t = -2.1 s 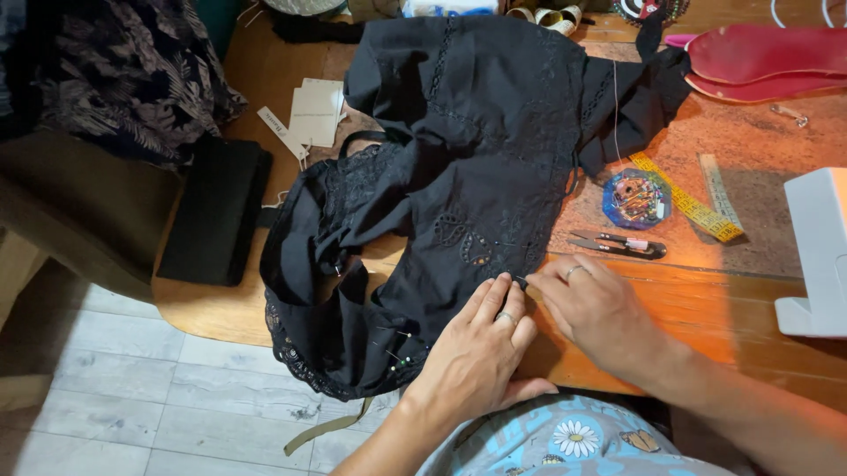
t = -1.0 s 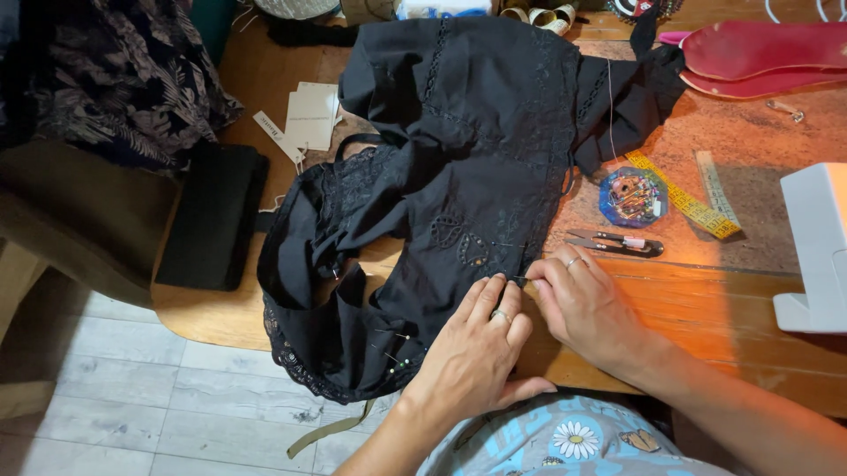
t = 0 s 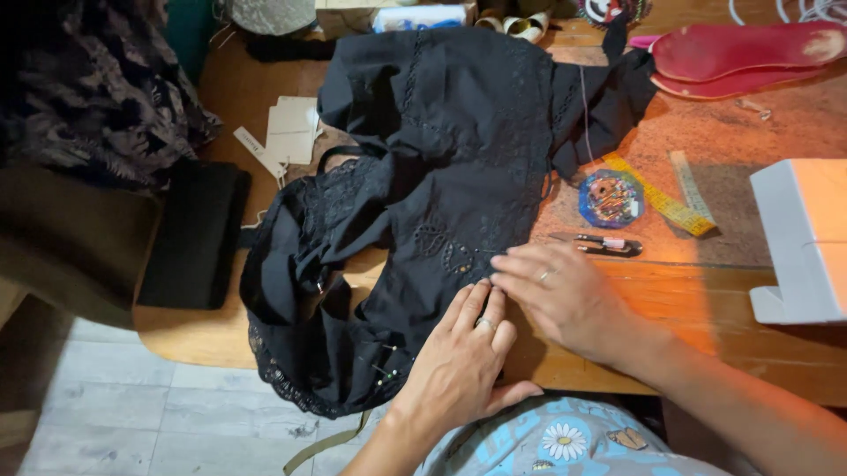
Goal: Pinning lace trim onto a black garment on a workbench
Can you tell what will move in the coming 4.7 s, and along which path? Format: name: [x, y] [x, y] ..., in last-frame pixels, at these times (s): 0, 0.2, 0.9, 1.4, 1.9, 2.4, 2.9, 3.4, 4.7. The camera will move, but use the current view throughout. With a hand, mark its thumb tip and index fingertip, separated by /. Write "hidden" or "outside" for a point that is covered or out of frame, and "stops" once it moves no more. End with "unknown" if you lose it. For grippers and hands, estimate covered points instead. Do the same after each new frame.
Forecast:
right hand: [518, 295]/[498, 278] [515, 304]/[496, 283] [504, 317]/[496, 249] [626, 206]/[626, 216] [622, 201]/[624, 211] [531, 261]/[513, 248] [529, 250]/[519, 238] [522, 221]/[529, 222] [513, 248]/[508, 225]

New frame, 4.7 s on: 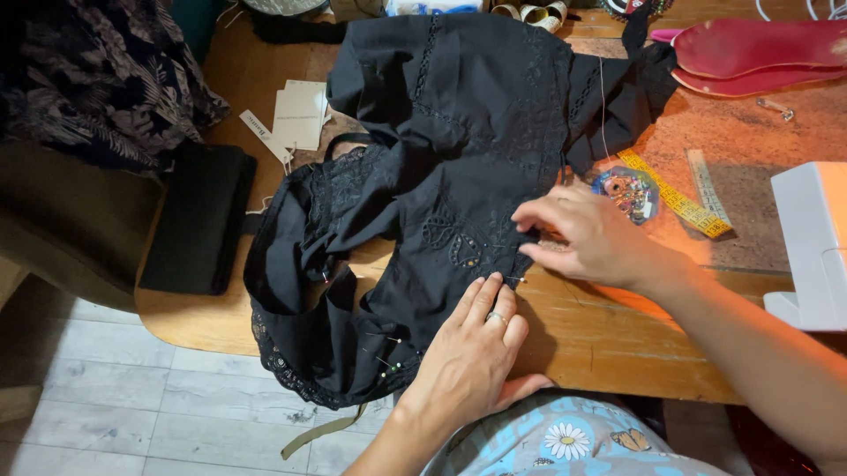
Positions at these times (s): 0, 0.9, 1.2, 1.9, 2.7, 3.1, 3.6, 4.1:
left hand: [555, 385]/[513, 324] [556, 387]/[516, 322] [558, 386]/[512, 329] [491, 280]/[504, 244] [499, 265]/[524, 203] [515, 263]/[527, 208] [517, 264]/[530, 227] [503, 315]/[511, 290]
right hand: [527, 243]/[523, 220] [550, 252]/[529, 241] [558, 257]/[525, 250] [558, 273]/[532, 258] [546, 290]/[526, 278] [548, 293]/[527, 279] [561, 246]/[534, 216] [531, 295]/[518, 231]

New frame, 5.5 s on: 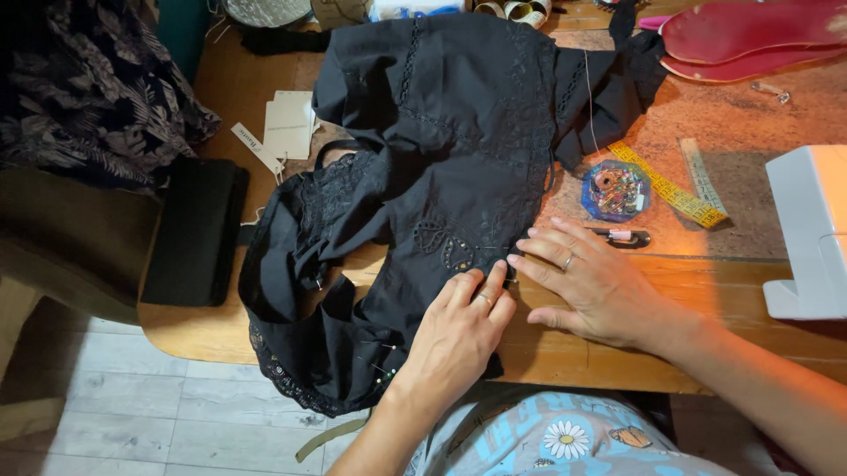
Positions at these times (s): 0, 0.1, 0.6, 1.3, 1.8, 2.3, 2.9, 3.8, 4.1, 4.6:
white-headed sewing pin: hidden hidden hidden hidden hidden [632, 181] [584, 227] [502, 305] [501, 313] [497, 343]
left hand: [498, 320]/[502, 302] [499, 320]/[502, 301] [500, 319]/[501, 304] [493, 320]/[500, 298] [489, 320]/[491, 291] [464, 409]/[442, 403] [487, 386]/[468, 359] [522, 373]/[486, 327] [516, 376]/[486, 339] [501, 381]/[483, 356]
right hand: [527, 321]/[513, 260] [527, 320]/[513, 257] [513, 326]/[500, 235] [633, 181]/[621, 178] [632, 186]/[628, 178] [642, 181]/[642, 177] [620, 254]/[613, 254] [535, 303]/[512, 298] [533, 312]/[513, 308] [520, 341]/[512, 335]

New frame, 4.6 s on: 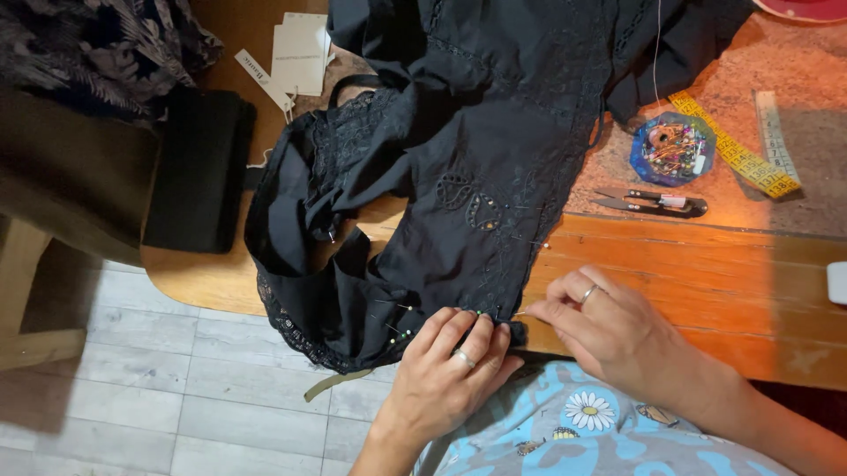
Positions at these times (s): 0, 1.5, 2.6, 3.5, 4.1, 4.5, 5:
left hand: [523, 355]/[506, 328] [534, 355]/[509, 319] [532, 354]/[517, 324] [533, 361]/[517, 327] [530, 360]/[519, 327] [535, 357]/[509, 337] [540, 354]/[507, 329]
right hand: [546, 314]/[537, 307] [552, 310]/[537, 298] [538, 318]/[525, 301] [535, 310]/[532, 306] [524, 311]/[524, 303] [532, 309]/[514, 286] [701, 154]/[695, 166]

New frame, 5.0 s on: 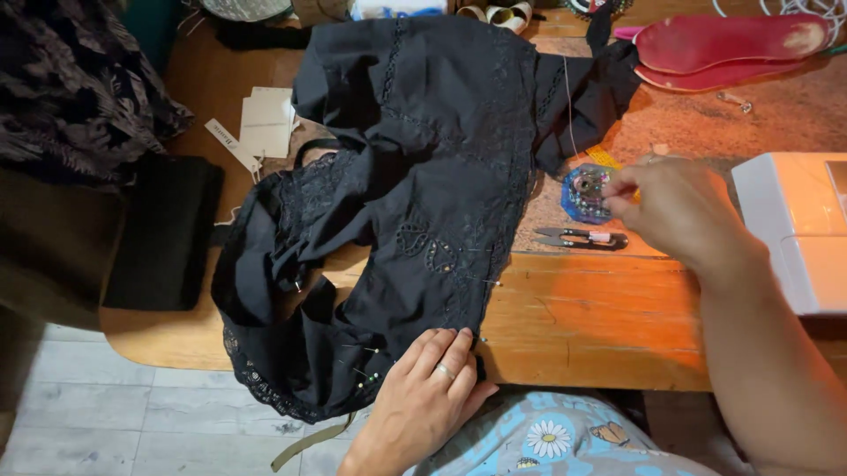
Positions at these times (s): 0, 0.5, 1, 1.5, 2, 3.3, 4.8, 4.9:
green-headed sewing pin: hidden [600, 193] [604, 191] hidden hidden hidden [480, 286] [477, 294]
left hand: [499, 383]/[468, 362] [497, 386]/[473, 327] [502, 397]/[450, 302] [508, 406]/[451, 291] [506, 410]/[464, 298] [509, 410]/[464, 302] [505, 405]/[473, 307] [506, 404]/[473, 307]
right hand: [616, 197]/[614, 207] [619, 193]/[628, 205] [625, 193]/[617, 187] [572, 252]/[569, 250] [504, 327]/[497, 322] [509, 321]/[501, 315] [503, 294]/[491, 284] [499, 299]/[489, 290]

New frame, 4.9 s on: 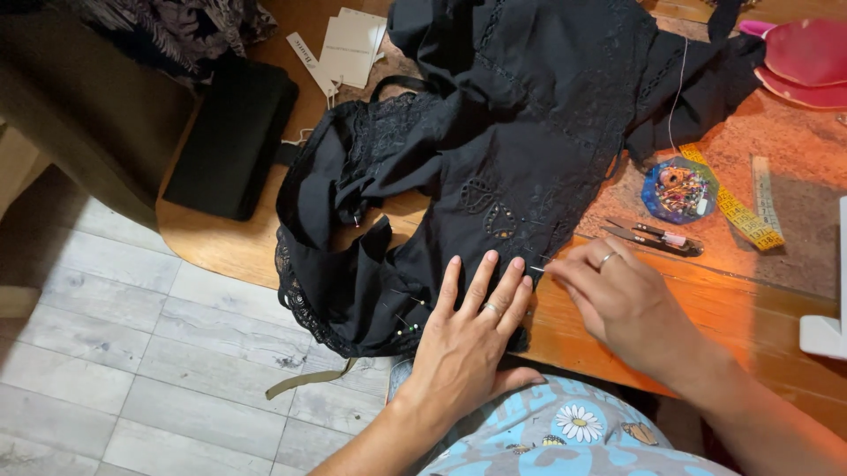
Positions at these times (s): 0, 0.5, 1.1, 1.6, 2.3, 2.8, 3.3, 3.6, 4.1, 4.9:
right hand: [560, 278]/[552, 267] [567, 279]/[548, 267] [569, 278]/[547, 265] [556, 288]/[542, 272] [550, 287]/[547, 279] stops

